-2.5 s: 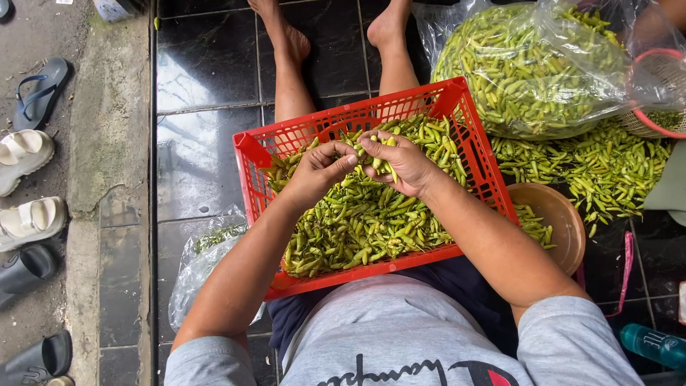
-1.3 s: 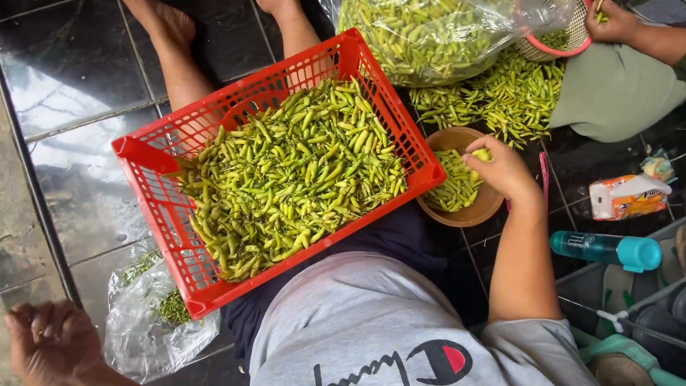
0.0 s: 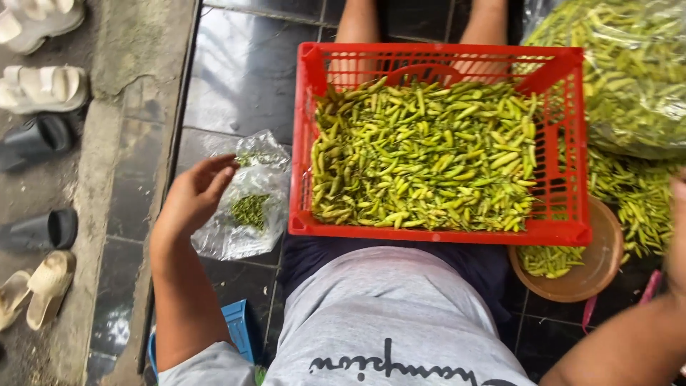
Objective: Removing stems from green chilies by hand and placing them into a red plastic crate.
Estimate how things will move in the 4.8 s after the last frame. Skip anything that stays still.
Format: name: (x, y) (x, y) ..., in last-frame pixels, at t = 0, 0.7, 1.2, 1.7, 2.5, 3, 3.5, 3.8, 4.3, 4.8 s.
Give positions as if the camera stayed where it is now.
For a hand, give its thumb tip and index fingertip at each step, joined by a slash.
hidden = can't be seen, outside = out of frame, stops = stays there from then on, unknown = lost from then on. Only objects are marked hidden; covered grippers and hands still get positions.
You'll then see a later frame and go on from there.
red plastic crate: (439, 144) (435, 158) (435, 162) (435, 162) (422, 162) stops
handful of green chilies: hidden hidden hidden hidden hidden hidden (450, 122) (464, 95) (467, 101) (490, 81)
left hand: (234, 173)/(236, 157) (416, 78)/(421, 44) (407, 84)/(418, 40) (405, 85)/(420, 36) (407, 86)/(423, 44) (421, 160)/(425, 138) (434, 134)/(431, 134) (445, 111)/(447, 108) (451, 114)/(448, 116) (430, 80)/(435, 83)
right hand: (685, 188)/(675, 177) (368, 225)/(325, 182) (361, 194)/(331, 167) (381, 174)/(364, 154) (488, 168)/(474, 130) (477, 128)/(466, 117) (457, 133)/(453, 121) (462, 108)/(463, 91) (461, 102)/(458, 101) (487, 80)/(480, 70)

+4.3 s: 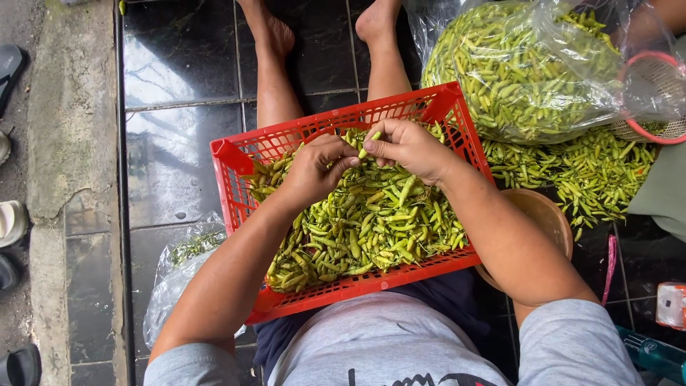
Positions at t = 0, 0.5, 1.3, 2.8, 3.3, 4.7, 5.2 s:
handful of green chilies: (370, 145) (385, 123) (363, 145) (357, 147) (365, 147) hidden (365, 159)
left hand: (358, 159)/(358, 161) (335, 136)/(340, 137) (354, 153)/(360, 157) (340, 154)/(351, 153) (358, 158)/(363, 163) (356, 183)/(353, 184) (353, 155)/(355, 163)
right hand: (366, 146)/(366, 144) (382, 123)/(373, 117) (363, 149)/(364, 138) (361, 147)/(359, 143) (368, 152)/(363, 146) (373, 191)/(371, 183) (363, 169)/(362, 162)

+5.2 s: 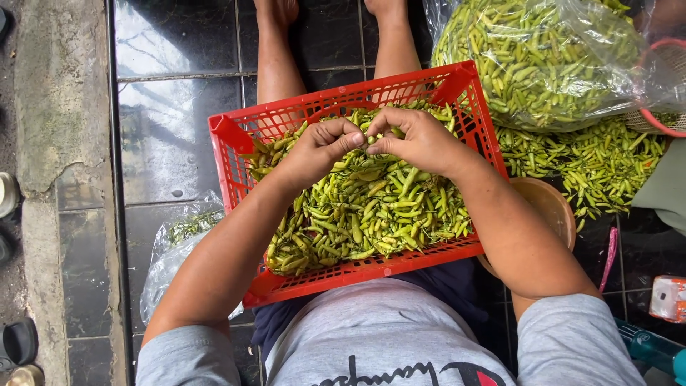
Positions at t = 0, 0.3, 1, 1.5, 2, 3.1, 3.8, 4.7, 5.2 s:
handful of green chilies: (374, 138) (403, 117) (386, 130) (381, 127) (393, 111) (373, 120) (371, 124) (381, 121) (381, 127)
left hand: (362, 134)/(364, 143) (358, 140)/(370, 135) (369, 148)/(369, 152) (370, 146)/(374, 153) (347, 130)/(354, 138) (355, 137)/(358, 144) (350, 139)/(361, 144) (343, 133)/(349, 139) (337, 114)/(327, 129)
right hand: (372, 149)/(371, 141) (392, 113)/(389, 102) (378, 135)/(379, 115) (382, 112)/(381, 118) (386, 94)/(389, 111) (368, 112)/(370, 114) (363, 114)/(372, 116) (382, 95)/(377, 108) (364, 178)/(371, 176)

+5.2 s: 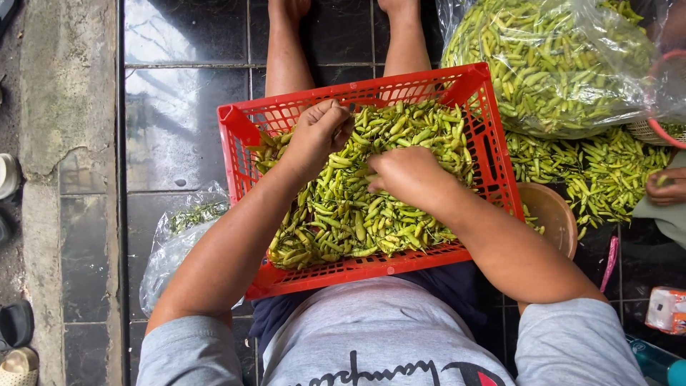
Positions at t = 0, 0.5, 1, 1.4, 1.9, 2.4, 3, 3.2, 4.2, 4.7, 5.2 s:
handful of green chilies: (390, 126) (390, 131) (396, 122) (405, 119) (398, 130) (393, 140) (392, 143) (391, 142) (396, 144) (394, 130) (390, 135)
left hand: (347, 111)/(336, 125) (361, 124)/(370, 123) (376, 135)/(380, 148) (362, 129)/(367, 143) (348, 112)/(356, 122) (364, 130)/(358, 142) (373, 141)/(363, 162) (372, 134)/(365, 157) (374, 148)/(375, 145) (361, 122)/(366, 119) (365, 128)/(366, 131)
right hand: (370, 177)/(377, 174) (386, 117)/(378, 122) (388, 110)/(387, 114) (391, 106)/(394, 107) (367, 173)/(371, 172) (382, 149)/(382, 148) (371, 158)/(377, 152) (370, 159)/(380, 149) (382, 127)/(384, 138) (379, 123)/(381, 128) (370, 155)/(373, 136)

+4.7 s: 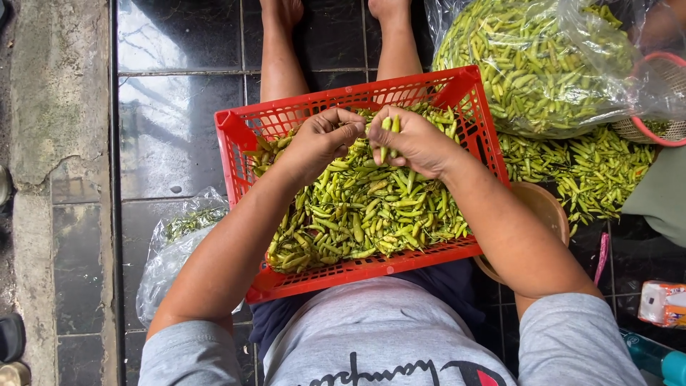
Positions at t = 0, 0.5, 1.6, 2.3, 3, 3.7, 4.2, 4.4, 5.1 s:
handful of green chilies: (389, 134) (386, 139) (388, 146) (395, 134) (421, 155) (417, 144) (411, 156) (420, 152) (418, 162)
left hand: (358, 126)/(362, 123) (362, 132)/(362, 135) (369, 142)/(356, 160) (358, 127)/(360, 147) (356, 130)/(362, 141) (386, 147)/(389, 168) (393, 164)/(393, 176) (387, 159)/(388, 172) (380, 151)/(375, 165)
right hand: (375, 127)/(376, 132) (366, 158)/(369, 139) (384, 149)/(380, 143) (380, 148)/(375, 140) (423, 155)/(411, 148) (402, 133)/(403, 131) (400, 131)/(397, 142) (408, 129)/(404, 136) (419, 170)/(420, 157)

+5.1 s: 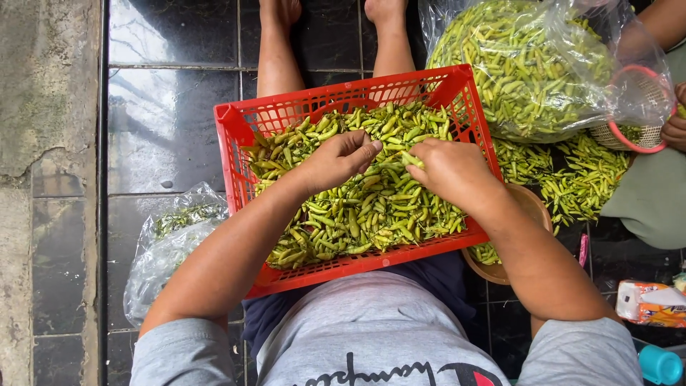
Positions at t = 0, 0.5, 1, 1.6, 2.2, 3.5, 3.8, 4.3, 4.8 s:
handful of green chilies: (413, 161) (400, 164) (399, 160) (556, 206) hidden hidden hidden hidden hidden
handful of green chilies: hidden hidden hidden hidden hidden (362, 123) (372, 113) (372, 121) (373, 129)
left hand: (376, 149)/(370, 163) (387, 156)/(377, 171) (380, 144)/(378, 164) (364, 125)/(365, 139) (346, 120)/(362, 126) (358, 125)/(356, 136) (343, 100)/(346, 115) (318, 81)/(324, 111) (359, 123)/(364, 140)
right hand: (414, 168)/(414, 155) (399, 167)/(401, 150) (396, 164)/(401, 147) (541, 209)/(555, 201) (514, 165)/(519, 144) (364, 136)/(369, 126) (372, 118)/(365, 102) (334, 156)/(342, 159) (371, 114)/(366, 116)

